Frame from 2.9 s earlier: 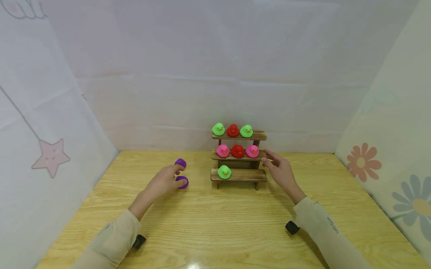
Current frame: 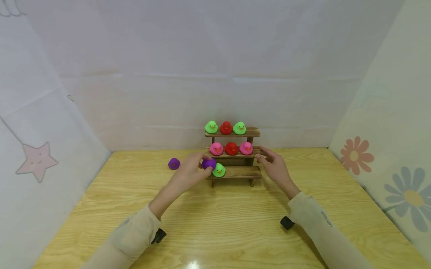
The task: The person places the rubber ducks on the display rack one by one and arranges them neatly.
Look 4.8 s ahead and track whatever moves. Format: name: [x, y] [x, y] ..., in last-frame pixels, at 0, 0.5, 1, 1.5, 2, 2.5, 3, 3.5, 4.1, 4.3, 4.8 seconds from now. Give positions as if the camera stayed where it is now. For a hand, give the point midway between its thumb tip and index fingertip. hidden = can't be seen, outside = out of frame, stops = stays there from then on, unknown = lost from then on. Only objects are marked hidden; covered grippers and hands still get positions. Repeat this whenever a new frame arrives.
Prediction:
purple rubber duck: [209, 164] [225, 165] [234, 168] stops
left hand: [206, 165] [222, 164] [231, 167] [230, 168] [228, 167] [219, 165] [206, 159] [189, 151] [173, 154] [172, 157] [171, 161]

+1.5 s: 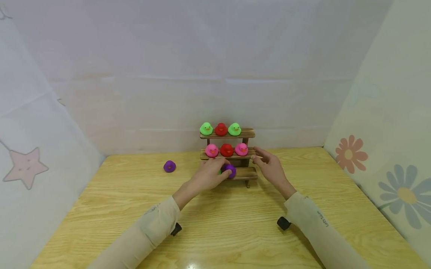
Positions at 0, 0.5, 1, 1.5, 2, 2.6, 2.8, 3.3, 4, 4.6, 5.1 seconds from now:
purple rubber duck: [170, 166] [170, 166] [170, 166] [170, 166] [170, 166] [170, 166] [170, 166] [170, 166] [169, 166] [178, 158] [190, 156]
left hand: [226, 169] [223, 169] [215, 167] [201, 161] [184, 153] [168, 157] [167, 159] [166, 164] [164, 164] [175, 157] [187, 155]

